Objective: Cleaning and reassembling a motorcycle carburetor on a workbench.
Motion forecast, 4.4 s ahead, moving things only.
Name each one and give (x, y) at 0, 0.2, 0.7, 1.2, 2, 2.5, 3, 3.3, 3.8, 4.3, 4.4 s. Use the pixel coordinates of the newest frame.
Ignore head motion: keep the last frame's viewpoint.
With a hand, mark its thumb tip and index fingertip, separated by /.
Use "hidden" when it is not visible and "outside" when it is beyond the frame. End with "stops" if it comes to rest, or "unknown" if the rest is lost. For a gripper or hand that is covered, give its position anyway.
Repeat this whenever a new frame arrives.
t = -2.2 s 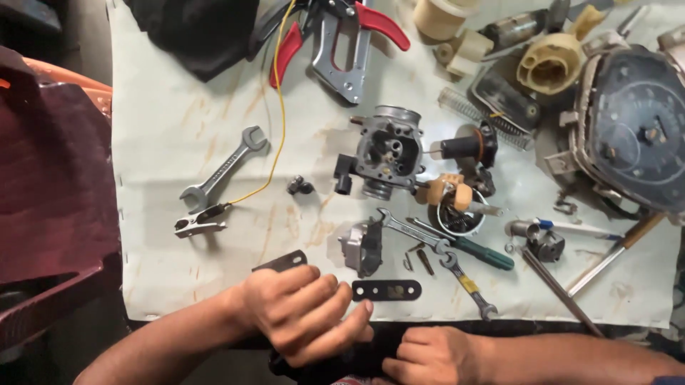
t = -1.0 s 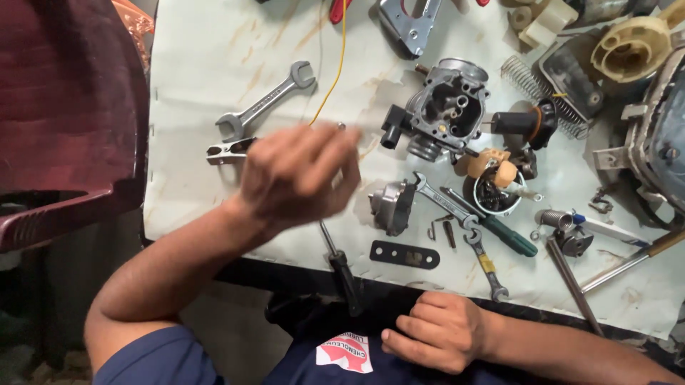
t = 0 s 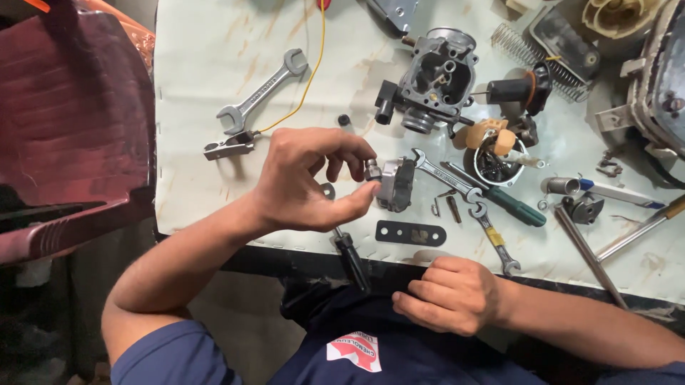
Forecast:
small silver hex fitting: (372, 170) (373, 172) (337, 155) (319, 150) stops
left hand: (371, 184)/(369, 156) (373, 187)/(368, 163) (350, 170)/(352, 148) (339, 175)/(347, 156) (359, 204)/(376, 190) (355, 199)/(367, 184) (352, 195)/(362, 180) (335, 182)/(358, 170) (327, 190)/(355, 184) (319, 181)/(333, 163) (310, 174)/(317, 157)
right hand: (397, 300)/(400, 296) (395, 297)/(399, 293) (407, 306)/(399, 294) (411, 316)/(411, 300) (628, 279)/(646, 279) (637, 228)/(642, 222) (622, 221)/(628, 216) (610, 229)/(606, 215) (608, 243)/(616, 235) (668, 250)/(651, 258) (669, 248)/(654, 254)

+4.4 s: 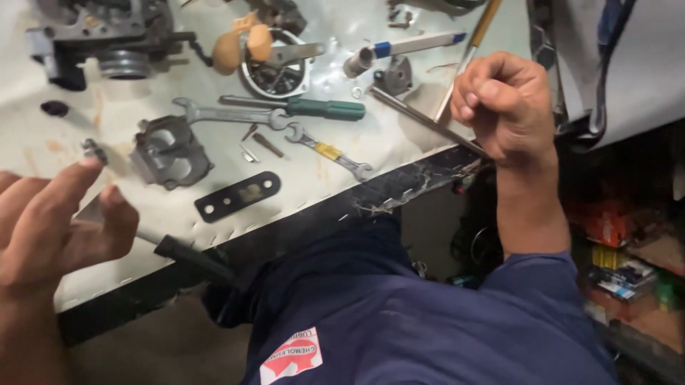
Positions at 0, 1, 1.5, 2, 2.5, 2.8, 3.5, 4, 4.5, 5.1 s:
fine cleaning wire strand: hidden hidden hidden (318, 138) (300, 189) (299, 187) (295, 166) (305, 155) hidden hidden
left hand: (107, 193)/(94, 170) (85, 181)/(65, 159) (132, 196)/(110, 174) (311, 190)/(289, 160) (288, 187)/(289, 187) (295, 196)/(293, 196) (295, 196)/(265, 174) (269, 194)/(254, 194) (225, 80)/(226, 56) (228, 63)/(225, 63)
right hand: (493, 83)/(487, 95) (436, 93)/(442, 84) (457, 99)/(453, 104) (334, 127)/(334, 133) (306, 167)/(294, 123) (301, 185)/(290, 174) (299, 163)/(297, 149) (305, 164)/(305, 148) (323, 85)/(327, 77) (323, 82)/(324, 74)

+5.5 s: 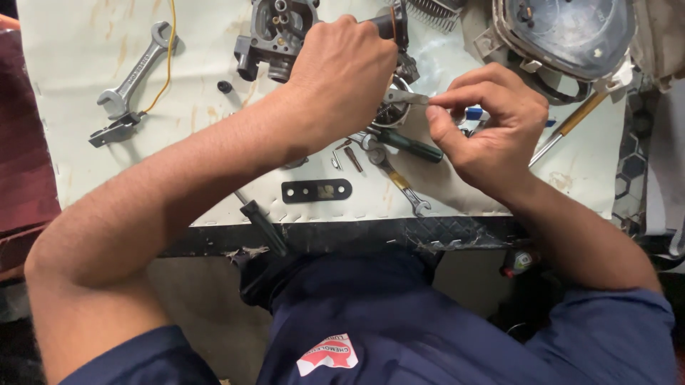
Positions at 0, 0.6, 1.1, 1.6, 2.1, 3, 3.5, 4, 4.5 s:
slim brass carburetor jet: hidden hidden hidden (336, 153) (328, 162) (323, 137) stops
fine cleaning wire strand: hidden hidden hidden hidden hidden (371, 155) (364, 141) stops
left hand: (360, 81)/(360, 77) (358, 83)/(363, 73) (356, 94)/(356, 81) (319, 153)/(314, 148) (313, 157)/(328, 141) (309, 139)/(315, 123) (307, 139)/(311, 117) (305, 138)/(310, 119) (310, 142)/(307, 118)
right hand: (435, 106)/(437, 104) (430, 104)/(434, 103) (434, 102)/(439, 102) (437, 101)/(441, 96) (396, 176)/(408, 157) (382, 159)/(378, 160) (375, 149)/(372, 136) (375, 143)/(370, 132) (371, 146)/(364, 134)

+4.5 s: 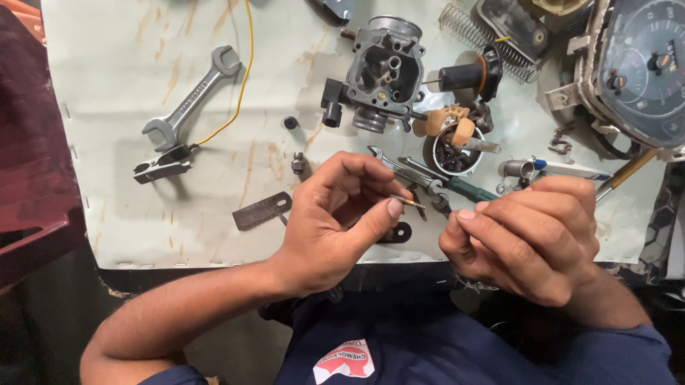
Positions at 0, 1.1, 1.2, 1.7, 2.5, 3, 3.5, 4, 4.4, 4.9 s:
fine cleaning wire strand: (452, 213) (447, 208) (445, 209) (437, 209) (428, 210) (426, 214) hidden hidden hidden hidden
left hand: (396, 208)/(390, 178) (394, 214)/(382, 181) (395, 214)/(381, 180) (395, 212)/(381, 181) (397, 217)/(383, 184) (399, 217)/(384, 191) (399, 217)/(385, 191) (398, 218)/(381, 184) (398, 220)/(366, 164) (397, 218)/(356, 150)
right hand: (459, 217)/(466, 214) (457, 213)/(461, 210) (455, 214)/(460, 210) (442, 203)/(453, 203) (435, 203)/(442, 205) (429, 209)/(437, 209) (423, 210)/(436, 200) (428, 206)/(435, 202) (424, 203)/(437, 190) (425, 205)/(428, 202)

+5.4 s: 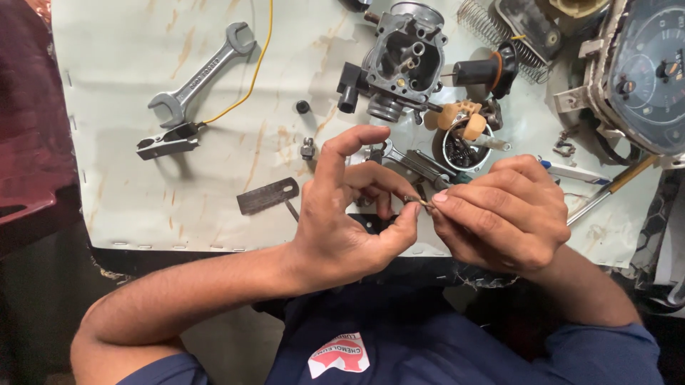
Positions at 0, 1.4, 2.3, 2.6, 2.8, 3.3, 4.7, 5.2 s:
slim brass carburetor jet: (420, 201) (434, 202) (437, 202) (435, 204) (434, 200) (436, 197) (439, 217) (439, 222)
left hand: (413, 207)/(379, 127) (424, 209)/(411, 169) (411, 206)/(412, 198) (410, 207)/(407, 202) (410, 203)/(407, 198) (412, 200)/(408, 196) (415, 216)/(416, 220) (415, 218)/(417, 222)
right hand: (437, 200)/(441, 194) (442, 202)/(458, 197) (452, 208)/(461, 197) (449, 204)/(458, 198) (446, 198)/(463, 194) (450, 194)/(464, 191) (461, 226)/(458, 222) (464, 235)/(460, 231)

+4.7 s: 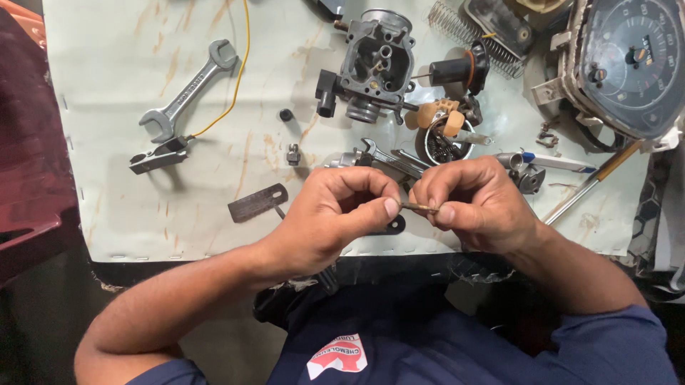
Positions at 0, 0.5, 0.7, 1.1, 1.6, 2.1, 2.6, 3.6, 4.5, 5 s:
right hand: (441, 216)/(438, 212) (444, 223)/(440, 220) (444, 230)/(441, 225) (444, 226)/(442, 222) (435, 210)/(435, 206) (426, 227)/(418, 192) (417, 228)/(422, 209) (413, 226)/(419, 194) (412, 220)/(409, 191) (414, 217)/(401, 197)

